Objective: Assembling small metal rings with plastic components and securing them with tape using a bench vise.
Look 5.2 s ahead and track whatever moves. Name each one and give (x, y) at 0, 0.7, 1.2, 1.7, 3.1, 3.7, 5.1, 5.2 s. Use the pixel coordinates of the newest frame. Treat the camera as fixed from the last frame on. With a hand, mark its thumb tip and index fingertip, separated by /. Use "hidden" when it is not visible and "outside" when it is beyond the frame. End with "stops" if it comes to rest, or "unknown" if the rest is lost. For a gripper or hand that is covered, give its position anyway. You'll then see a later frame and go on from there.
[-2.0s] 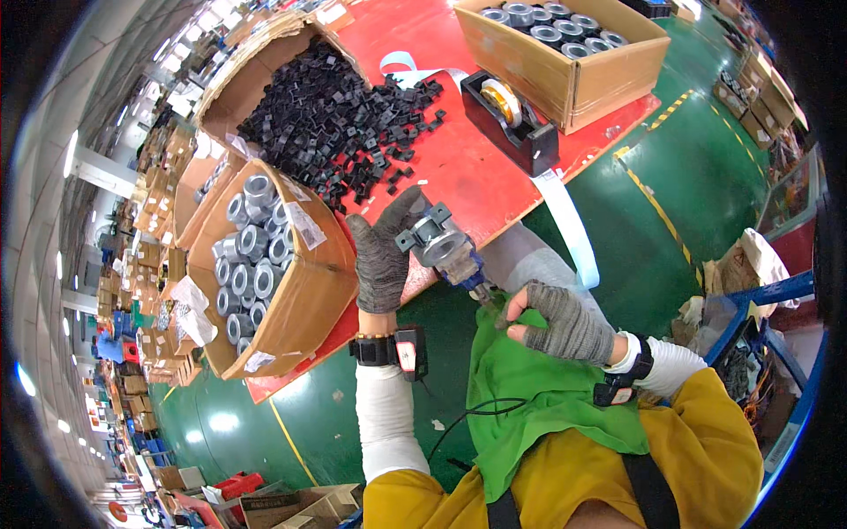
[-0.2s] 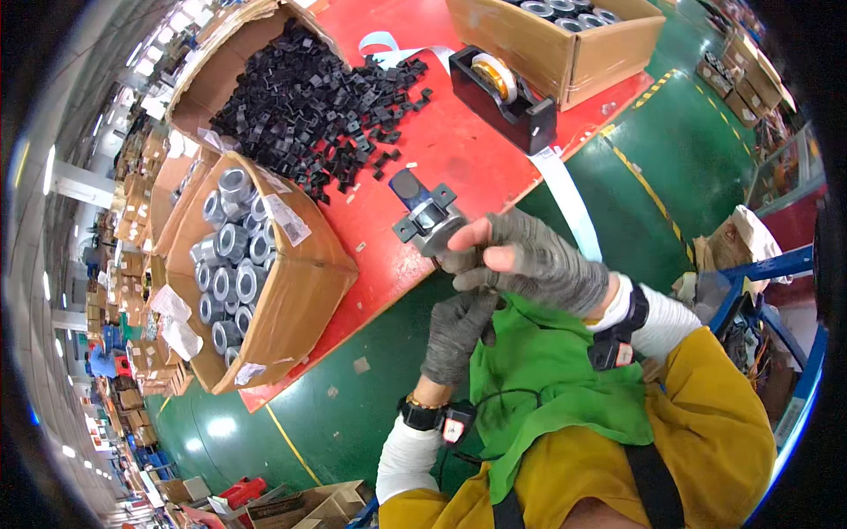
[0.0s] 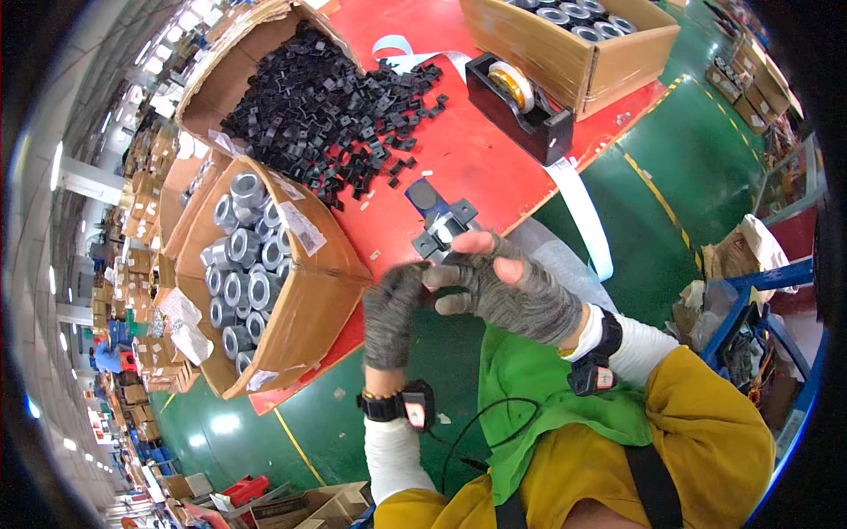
silver metal ring with black bracket: (451, 238) (451, 238) (451, 238) (468, 246) (506, 242) (557, 236) (583, 213) (582, 216)
left hand: (416, 272)/(426, 266) (406, 199)/(405, 194) (373, 172)/(380, 161) (452, 232)/(445, 205) (488, 249)/(447, 178) (521, 254)/(483, 186) (570, 233)/(553, 218) (567, 236)/(554, 224)
right hand: (507, 265)/(456, 247) (534, 197)/(517, 222) (438, 233)/(438, 220) (487, 262)/(467, 248) (525, 247)/(499, 215) (571, 227)/(526, 225) (574, 245)/(575, 197) (572, 248)/(573, 201)

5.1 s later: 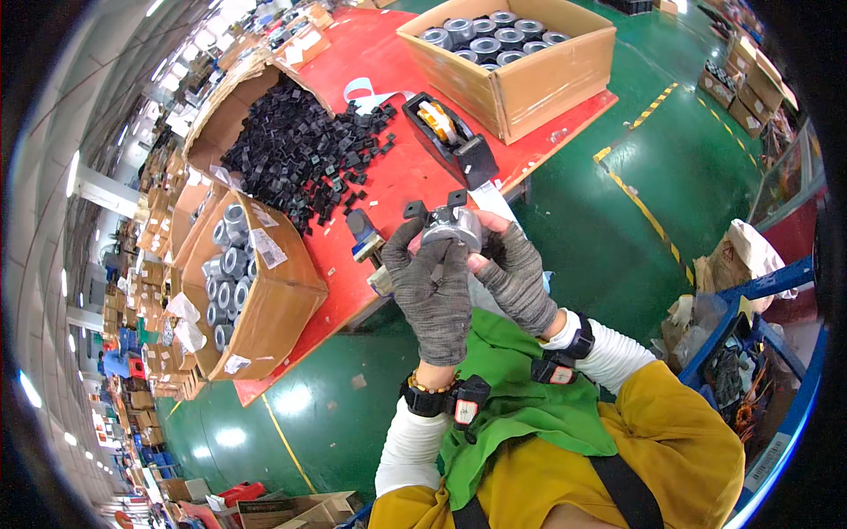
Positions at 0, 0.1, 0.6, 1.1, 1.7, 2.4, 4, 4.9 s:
silver metal ring with black bracket: (451, 230) (450, 233) (447, 238) (456, 242) (463, 238) (468, 247) (445, 243) hidden
left hand: (460, 249)/(445, 236) (457, 251)/(443, 242) (449, 274)/(437, 271) (456, 283)/(450, 271) (433, 277)/(435, 278) (455, 284)/(462, 286) (437, 253)/(407, 204) (307, 335)/(296, 319)
right hand: (469, 260)/(476, 217) (467, 263)/(474, 221) (458, 267)/(472, 223) (465, 273)/(483, 223) (476, 270)/(492, 223) (481, 275)/(492, 231) (463, 270)/(464, 220) (485, 51)/(487, 52)

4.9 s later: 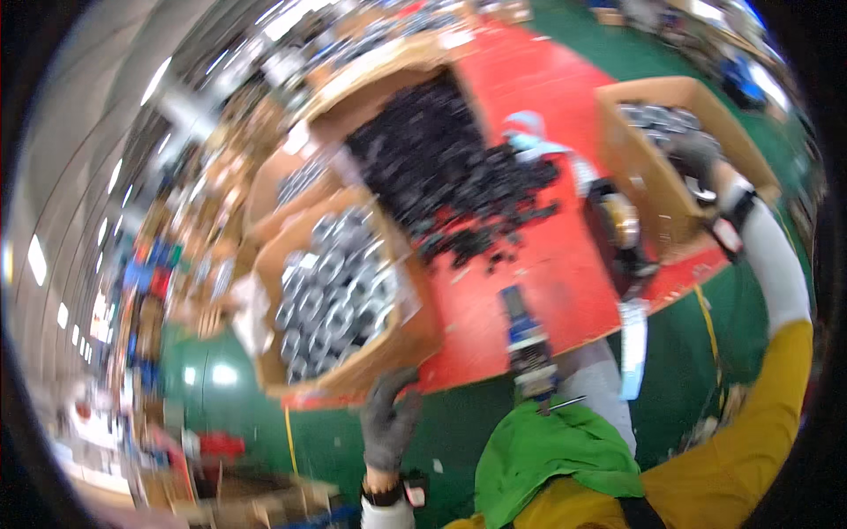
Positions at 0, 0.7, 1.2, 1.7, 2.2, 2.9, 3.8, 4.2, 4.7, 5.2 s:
silver metal ring: hidden hidden (358, 314) (520, 392) (495, 361) (520, 354) stops
light blue label strip: (634, 346) (634, 346) (634, 346) (634, 346) (634, 346) (634, 346) (626, 342) (628, 332) (626, 335) (655, 382)
metal vise handle: (566, 403) (566, 403) (566, 403) (566, 403) (566, 403) (539, 395) (541, 409) stops
left hand: (410, 396)/(403, 376) (373, 322)/(342, 324) (356, 331)/(351, 307) (515, 395)/(507, 358) (493, 370)/(480, 336) (518, 361)/(502, 328) (617, 382)/(614, 365) (618, 371)/(617, 363) (625, 391)/(625, 377) (467, 300)/(464, 286)
right hand: (661, 149)/(661, 148) (690, 153)/(690, 138) (653, 208)/(650, 191) (534, 405)/(525, 365) (553, 394)/(560, 356) (518, 417)/(529, 388) (626, 382)/(638, 365) (628, 372)/(638, 361) (631, 383)/(640, 376) (626, 388)/(636, 382)

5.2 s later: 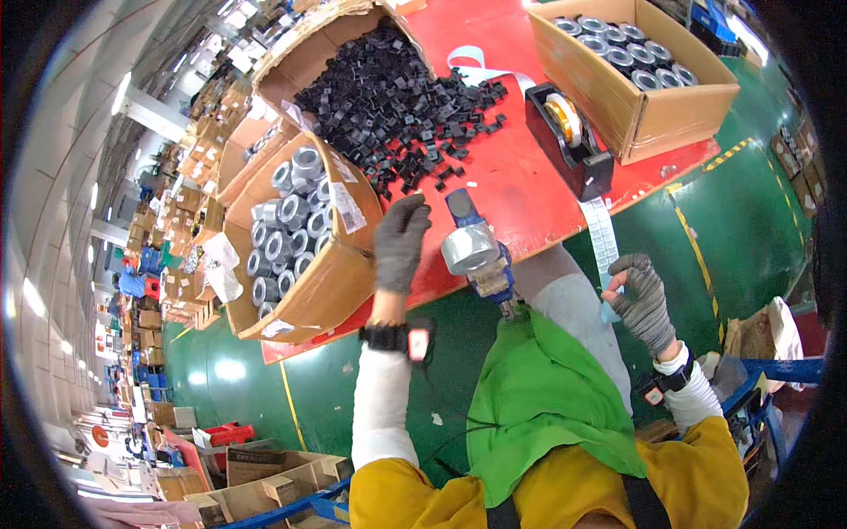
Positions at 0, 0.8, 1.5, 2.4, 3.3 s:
black plastic bracket: hidden (459, 228) (483, 277) (461, 248) (461, 239)
left hand: (423, 210)/(421, 199) (431, 240)/(425, 230) (452, 275)/(445, 266) (434, 258)/(438, 259) (590, 258)/(606, 290)
right hand: (609, 297)/(618, 289) (515, 221)/(517, 223) (499, 282)/(504, 273) (475, 230)/(472, 218) (590, 145)/(592, 129)

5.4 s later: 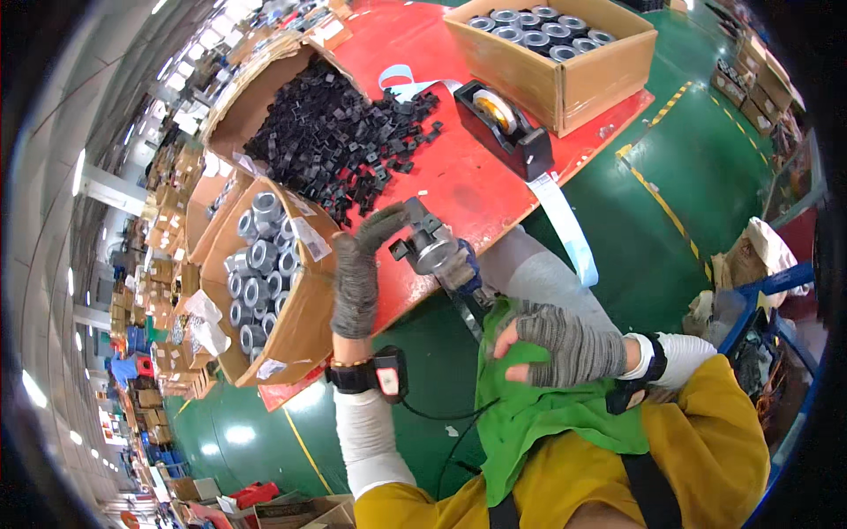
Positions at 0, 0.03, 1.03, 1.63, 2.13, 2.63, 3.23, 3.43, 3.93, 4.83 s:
left hand: (341, 233)/(405, 220) (344, 232)/(405, 221) (425, 310)/(435, 305) (488, 311)/(492, 315) (484, 310)/(488, 323) (404, 250)/(405, 246) (396, 226)/(397, 212) (413, 237)/(415, 211) (400, 214)/(403, 196) (414, 240)/(413, 220)
right hand: (515, 373)/(508, 353) (511, 370)/(504, 351) (512, 342)/(508, 328) (517, 314)/(521, 310) (469, 290)/(442, 271) (473, 255)/(436, 261) (517, 228)/(510, 249) (524, 215)/(518, 238) (453, 168)/(456, 186) (464, 268)/(445, 263)

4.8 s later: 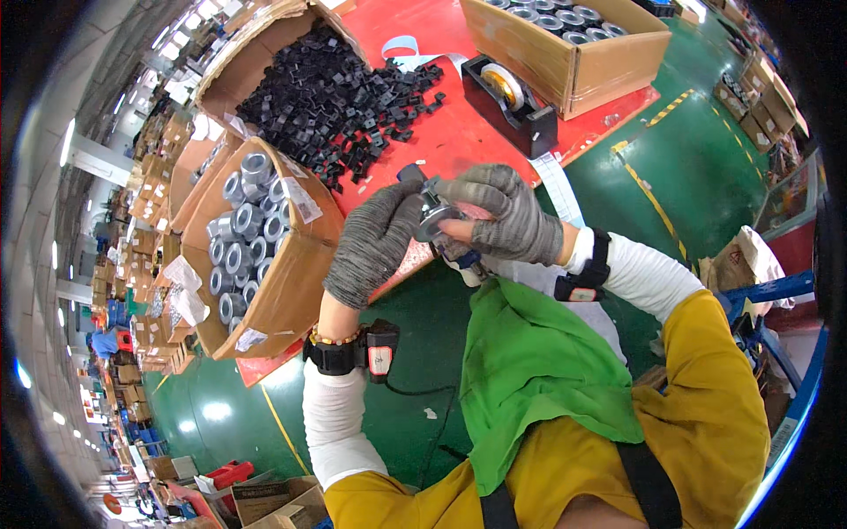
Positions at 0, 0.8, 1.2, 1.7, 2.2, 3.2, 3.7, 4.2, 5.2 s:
silver metal ring: (442, 221) (424, 201) (506, 130) (566, 38) hidden hidden hidden hidden hidden
silver metal ring: hidden hidden hidden hidden hidden (231, 284) (405, 226) (425, 212) (434, 216)
black plastic bracket: (431, 214) (401, 197) (483, 111) hidden hidden hidden hidden hidden hidden
left hand: (413, 206)/(412, 186) (426, 200)/(393, 188) (496, 127)/(467, 81) (309, 240)/(279, 216) (240, 275)/(228, 257) (222, 297)/(208, 270) (378, 231)/(375, 194) (435, 234)/(412, 199) (434, 240)/(416, 199)
right hand: (463, 239)/(446, 231) (512, 249)/(503, 200) (509, 175)/(495, 102) (574, 39)/(582, 40) (579, 34)/(583, 32) (585, 25)/(584, 15) (422, 241)/(399, 179) (469, 222)/(464, 189) (500, 285)/(509, 260)

